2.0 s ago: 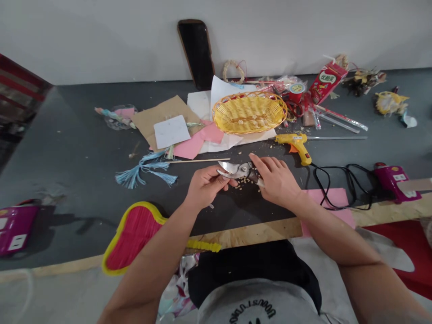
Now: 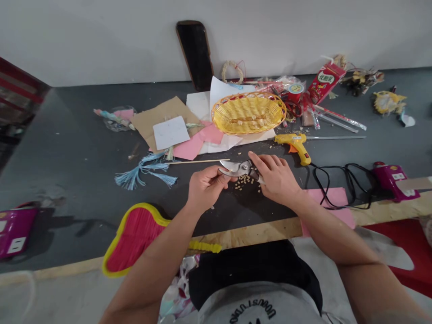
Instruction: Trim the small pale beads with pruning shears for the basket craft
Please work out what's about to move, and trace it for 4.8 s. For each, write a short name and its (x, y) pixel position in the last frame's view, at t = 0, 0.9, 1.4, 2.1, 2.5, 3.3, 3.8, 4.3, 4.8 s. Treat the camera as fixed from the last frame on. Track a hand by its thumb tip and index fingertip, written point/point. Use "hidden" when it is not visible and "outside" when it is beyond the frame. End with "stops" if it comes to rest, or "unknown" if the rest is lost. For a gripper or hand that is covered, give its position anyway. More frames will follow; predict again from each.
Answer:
right hand: (263, 180)/(249, 153) (259, 181)/(247, 155) (261, 182)/(248, 158) (261, 183)/(246, 157) (261, 181)/(248, 162) (260, 180)/(248, 161) (260, 181)/(246, 157) (260, 181)/(246, 156) (259, 180)/(245, 161)

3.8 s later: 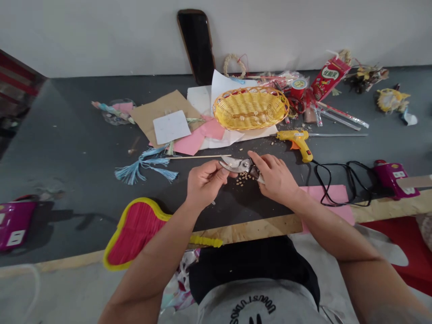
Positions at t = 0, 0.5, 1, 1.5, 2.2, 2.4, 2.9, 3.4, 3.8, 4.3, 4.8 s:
right hand: (261, 177)/(248, 153) (261, 177)/(248, 151) (260, 176)/(247, 156) (263, 177)/(248, 152) (264, 178)/(248, 159) (263, 175)/(249, 152) (261, 173)/(257, 168) (258, 174)/(251, 163) (254, 174)/(250, 167) (257, 177)/(247, 153) (258, 175)/(246, 151)

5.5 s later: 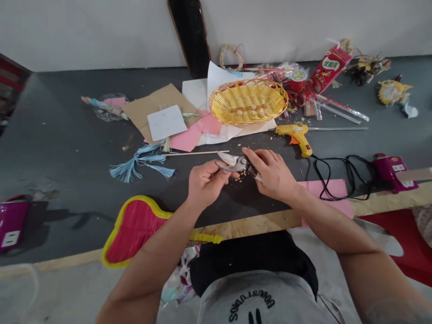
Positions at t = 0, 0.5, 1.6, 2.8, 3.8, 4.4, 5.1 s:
left hand: (233, 167)/(235, 173) (234, 165)/(236, 170) (230, 166)/(235, 172) (234, 178)/(230, 186) (232, 164)/(231, 171) stops

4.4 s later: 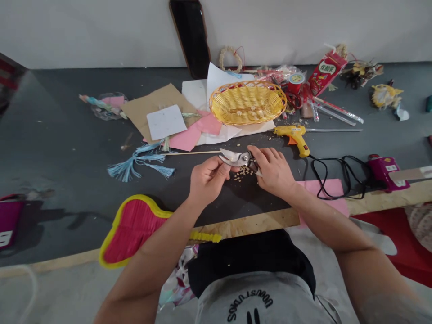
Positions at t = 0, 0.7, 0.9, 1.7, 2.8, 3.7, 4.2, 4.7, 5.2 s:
left hand: (231, 164)/(235, 168) (232, 163)/(233, 170) (233, 165)/(234, 170) (231, 165)/(231, 168) (231, 164)/(232, 172) (233, 166)/(234, 174) (231, 166)/(233, 177) (231, 162)/(233, 167) (230, 164)/(233, 173)

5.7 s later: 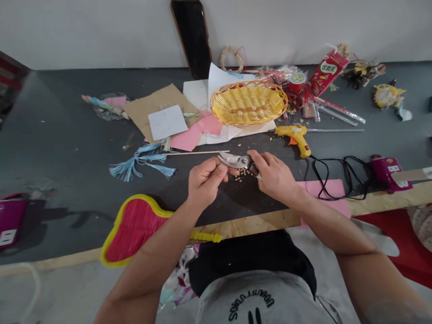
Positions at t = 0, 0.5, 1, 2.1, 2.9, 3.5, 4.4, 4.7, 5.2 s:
metal pruning shears with red and cream handles: (245, 162) (245, 164) hidden hidden (190, 232) (206, 223) (228, 206) (237, 219) hidden
left hand: (226, 164)/(233, 172) (226, 163)/(232, 170) (224, 161)/(230, 171) (232, 160)/(237, 169) (235, 165)/(240, 176) (236, 164)/(240, 173) (236, 162)/(237, 170) (234, 162)/(237, 172) (234, 158)/(236, 159)
right hand: (259, 171)/(247, 153) (259, 174)/(245, 153) (264, 178)/(254, 152) (256, 185)/(246, 156) (254, 185)/(248, 163) (256, 183)/(249, 160) (255, 180)/(247, 161) (265, 175)/(256, 156) (303, 176)/(298, 160)

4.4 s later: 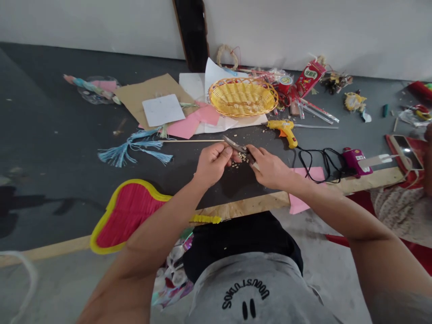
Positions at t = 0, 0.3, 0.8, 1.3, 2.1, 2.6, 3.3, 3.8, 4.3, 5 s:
metal pruning shears with red and cream handles: (245, 153) (259, 148) (322, 134) (321, 128) (326, 131) (326, 131) (317, 131) (348, 110) (274, 104) (240, 124)
left hand: (236, 145)/(235, 155) (234, 144)/(235, 155) (232, 143)/(233, 145) (230, 141)/(231, 144) (230, 142)/(231, 143) (229, 141)/(231, 138) (232, 142)/(232, 140) (230, 140)/(231, 140) (228, 135)/(228, 139) (220, 136)/(221, 141)
right hand: (250, 166)/(242, 149) (259, 161)/(251, 145) (292, 160)/(287, 148) (310, 137)/(316, 131) (284, 136)/(285, 139) (259, 153)/(259, 157) (315, 139)/(318, 138) (341, 115)/(338, 122) (270, 147)/(273, 137) (254, 156)/(242, 146)

